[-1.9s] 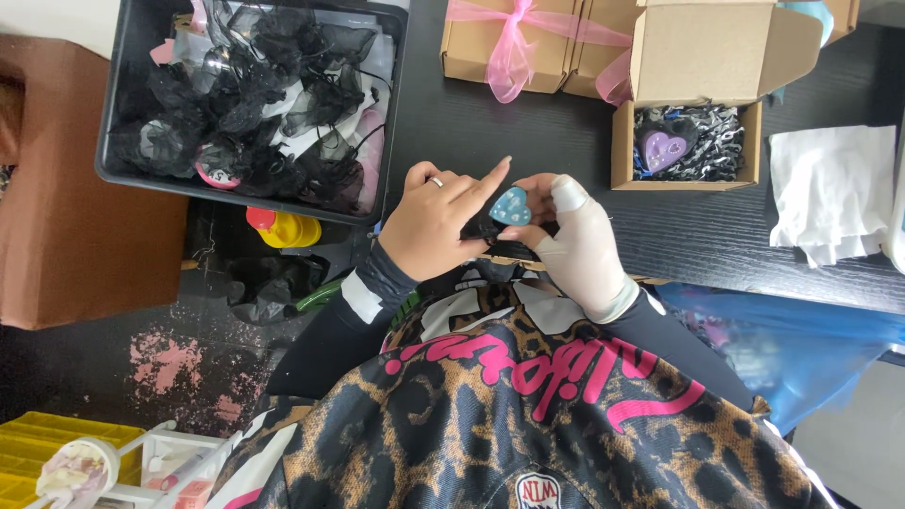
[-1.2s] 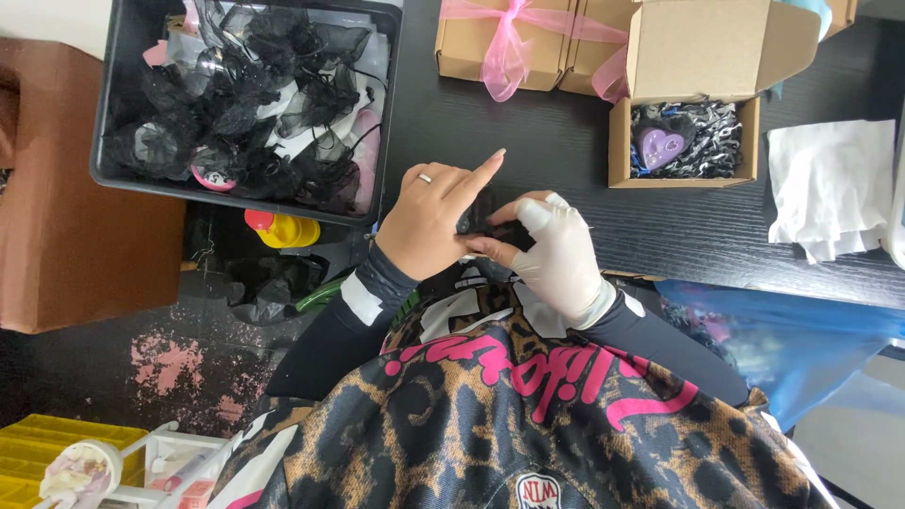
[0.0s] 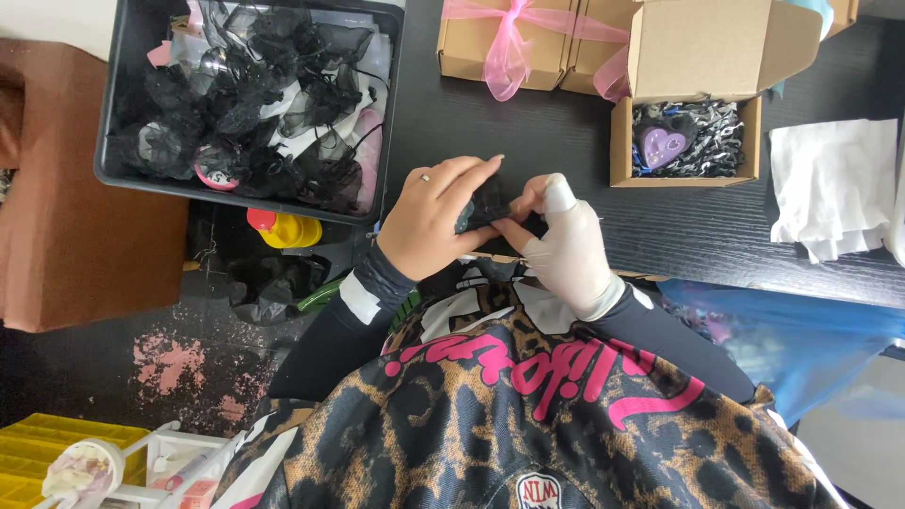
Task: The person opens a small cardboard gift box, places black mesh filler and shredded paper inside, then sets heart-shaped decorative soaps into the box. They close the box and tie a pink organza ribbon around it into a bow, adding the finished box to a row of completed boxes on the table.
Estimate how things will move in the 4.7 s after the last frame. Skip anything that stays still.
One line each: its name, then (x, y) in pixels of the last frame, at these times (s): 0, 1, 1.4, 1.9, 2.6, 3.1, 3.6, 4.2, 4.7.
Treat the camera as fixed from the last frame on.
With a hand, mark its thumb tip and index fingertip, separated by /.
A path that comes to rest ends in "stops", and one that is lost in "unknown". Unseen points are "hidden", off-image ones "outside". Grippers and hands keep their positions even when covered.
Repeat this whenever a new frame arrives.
blue heart-shaped soap: hidden (479, 214) (482, 213) (484, 220) (487, 231) (553, 211) (736, 148) (698, 170) (698, 170)
black mesh pouch: (485, 206) (503, 207) (492, 204) (478, 219) (492, 229) (546, 212) (732, 151) (699, 162) (699, 162)
left hand: (492, 234)/(496, 160) (490, 250)/(485, 142) (483, 237)/(493, 163) (481, 238)/(466, 169) (485, 231)/(469, 211) (533, 246)/(449, 188) (526, 235)/(477, 179) (527, 230)/(529, 199) (589, 257)/(604, 243)
right hand: (501, 224)/(526, 199) (501, 258)/(527, 198) (513, 213)/(515, 198) (486, 243)/(488, 195) (471, 254)/(475, 213) (539, 231)/(541, 194) (708, 165)/(729, 122) (682, 168)/(719, 120) outside

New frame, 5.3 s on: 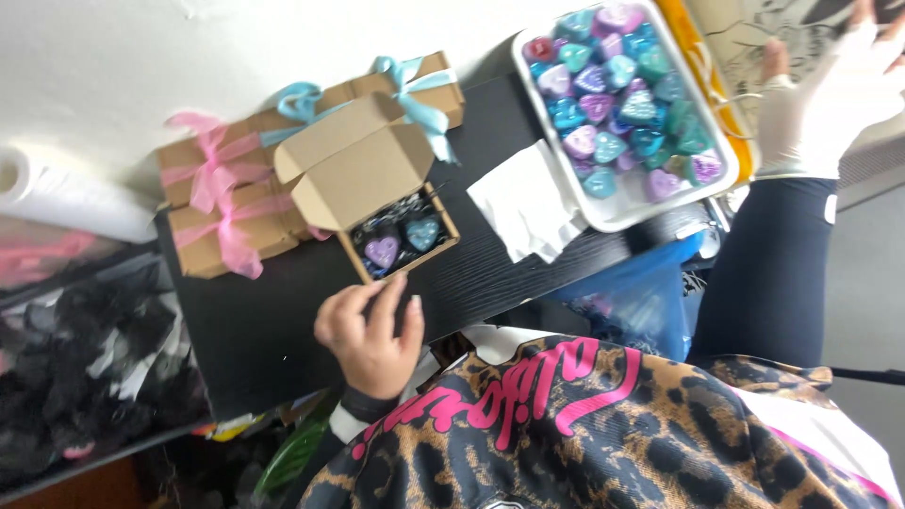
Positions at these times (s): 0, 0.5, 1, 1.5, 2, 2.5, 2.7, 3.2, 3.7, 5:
blue heart-shaped soap: (421, 233) (421, 233) (421, 233) (421, 233) (441, 255) (420, 246) (415, 248) (409, 252) (417, 267) (417, 267)
black mesh pouch: (420, 226) (420, 226) (420, 226) (420, 226) (438, 251) (418, 243) (414, 245) (410, 248) (420, 260) (420, 260)
small cardboard gift box: (392, 226) (429, 238) (426, 247) (421, 241) (419, 246) (405, 242) (402, 241) (402, 237) (403, 244) (430, 252)
left hand: (412, 297)/(399, 279) (415, 287)/(404, 282) (419, 291)/(408, 285) (416, 284)/(407, 278) (414, 287)/(408, 265) (405, 281)/(399, 240) (415, 269)/(396, 230) (411, 257)/(404, 230) (404, 275)/(350, 234) (445, 297)/(352, 220)
right hand: (782, 66)/(864, 12) (776, 85)/(837, 41) (762, 90)/(812, 50) (667, 135)/(685, 115) (457, 290)/(450, 248) (444, 258)/(436, 226) (439, 258)/(426, 220) (443, 253)/(427, 225) (459, 249)/(464, 219) (483, 268)/(490, 259)

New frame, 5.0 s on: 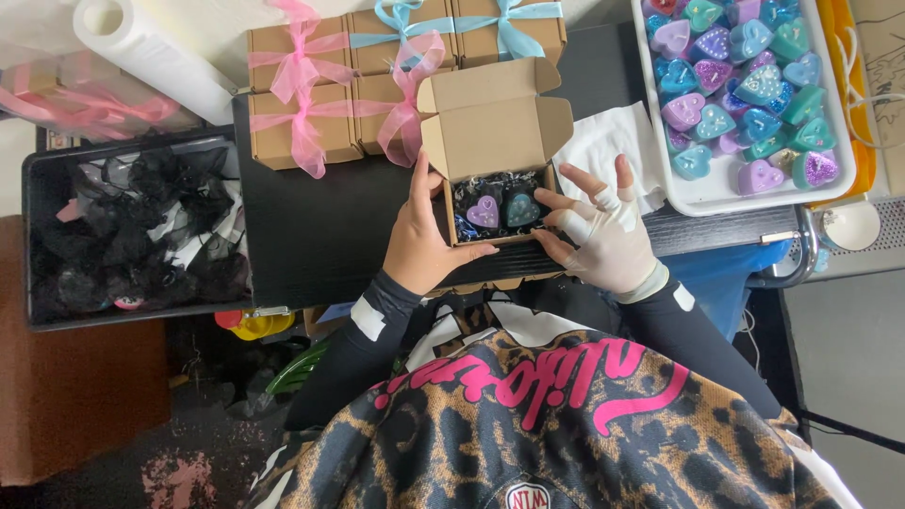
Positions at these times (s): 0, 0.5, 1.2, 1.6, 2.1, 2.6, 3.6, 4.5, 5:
small cardboard gift box: (499, 198) (500, 200) (496, 211) (495, 228) (502, 226) (502, 220) (530, 234) (563, 240) (562, 236)
left hand: (496, 251)/(418, 149) (497, 255)/(425, 154) (478, 244)/(436, 164) (468, 240)/(456, 175) (490, 260)/(464, 202) (485, 250)/(426, 177) (513, 275)/(504, 190) (531, 277)/(528, 200) (529, 275)/(528, 194)
right hand: (542, 229)/(553, 220) (530, 254)/(548, 224) (531, 266)/(550, 154) (527, 281)/(541, 193) (563, 245)/(552, 188) (516, 249)/(570, 148) (560, 282)/(570, 254) (637, 258)/(633, 254) (578, 287)/(589, 273)

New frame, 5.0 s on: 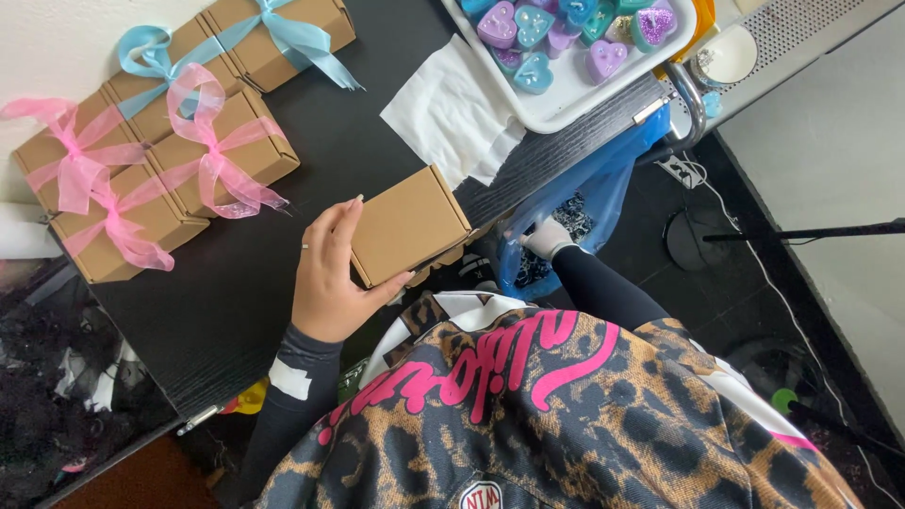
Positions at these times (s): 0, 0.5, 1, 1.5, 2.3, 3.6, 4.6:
small cardboard gift box: (407, 226) (402, 227) (399, 226) (397, 227) (384, 231) (387, 232) (333, 293)
pink organza ribbon: hidden hidden hidden hidden (417, 289) (333, 290) hidden
left hand: (405, 271)/(355, 199) (400, 270)/(350, 200) (398, 270)/(348, 200) (396, 270)/(346, 200) (419, 310)/(391, 252) (249, 341)/(250, 324) (300, 316)/(314, 284)
right hand: (510, 238)/(518, 219) (544, 240)/(550, 235) (585, 198)/(583, 203) (599, 209)/(586, 184) (432, 285)/(416, 278) (441, 259)/(382, 173) (376, 333)/(336, 217)

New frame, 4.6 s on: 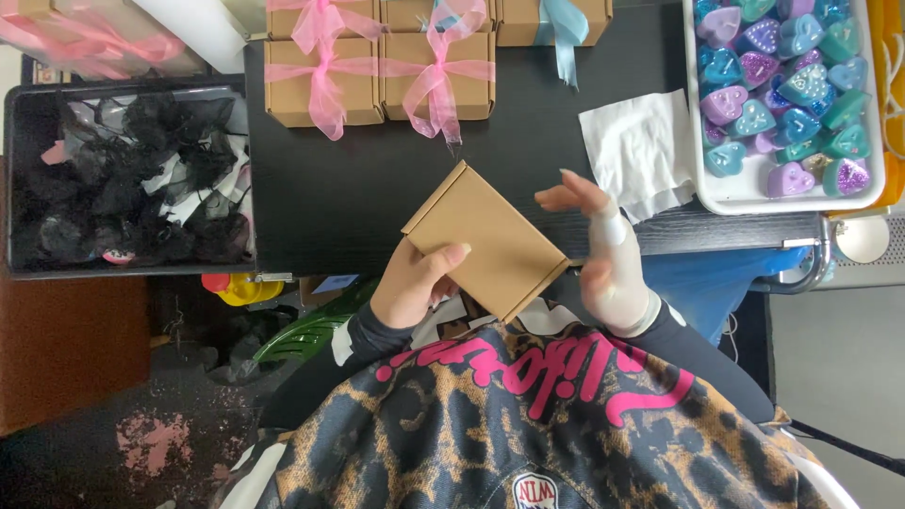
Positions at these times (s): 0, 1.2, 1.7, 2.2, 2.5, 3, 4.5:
small cardboard gift box: (485, 242) (494, 212) (496, 208) (496, 208) (498, 213) (506, 216) (541, 204)
pink organza ribbon: hidden (579, 199) (547, 215) (609, 206) (593, 206) (626, 208) (558, 212)
left hand: (455, 246)/(468, 225) (480, 193)/(431, 156) (478, 207)/(471, 105) (587, 243)/(629, 165) (526, 295)/(543, 172) (515, 286)/(552, 189) (567, 240)/(527, 147)
right hand: (572, 292)/(561, 178) (657, 147)/(637, 113) (564, 229)/(560, 168) (607, 176)/(587, 155) (680, 167)/(638, 165) (755, 151)/(703, 178) (475, 325)/(438, 289)

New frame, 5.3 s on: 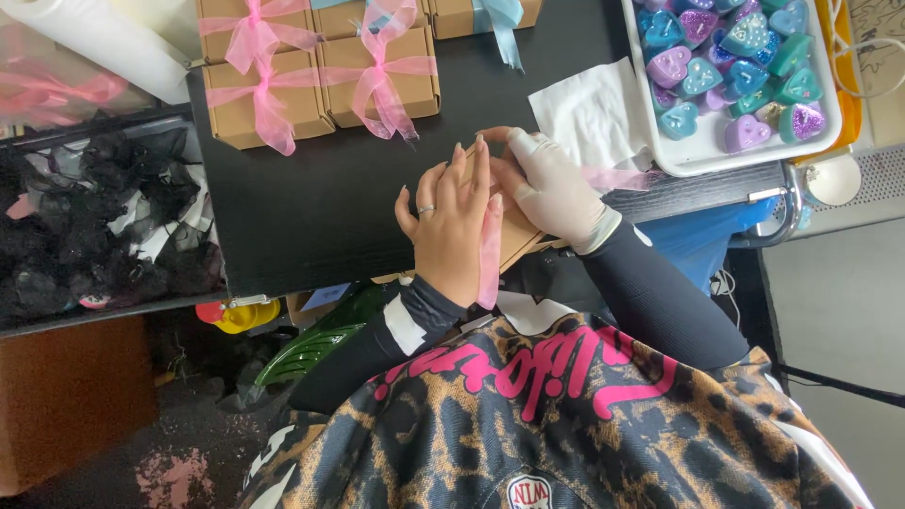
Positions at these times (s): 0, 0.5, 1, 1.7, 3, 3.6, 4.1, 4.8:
small cardboard gift box: (506, 219) (511, 213) (513, 217) (530, 227) (499, 235) (458, 271) (460, 248) (486, 202)
pink organza ribbon: (491, 243) (490, 205) (503, 220) (513, 235) (497, 245) (459, 281) (459, 258) (483, 207)
left hand: (496, 203)/(484, 148) (467, 212)/(469, 179) (459, 221)/(469, 191) (480, 225)/(484, 198) (432, 256)/(470, 252) (379, 270)/(434, 242) (388, 248)/(444, 226) (445, 202)/(439, 170)
right hand: (499, 164)/(491, 132) (507, 170)/(504, 156) (529, 239)/(563, 230) (568, 248)/(571, 263) (572, 231)/(562, 241) (535, 259)/(526, 264) (539, 249)/(545, 255) (536, 225)/(565, 237)

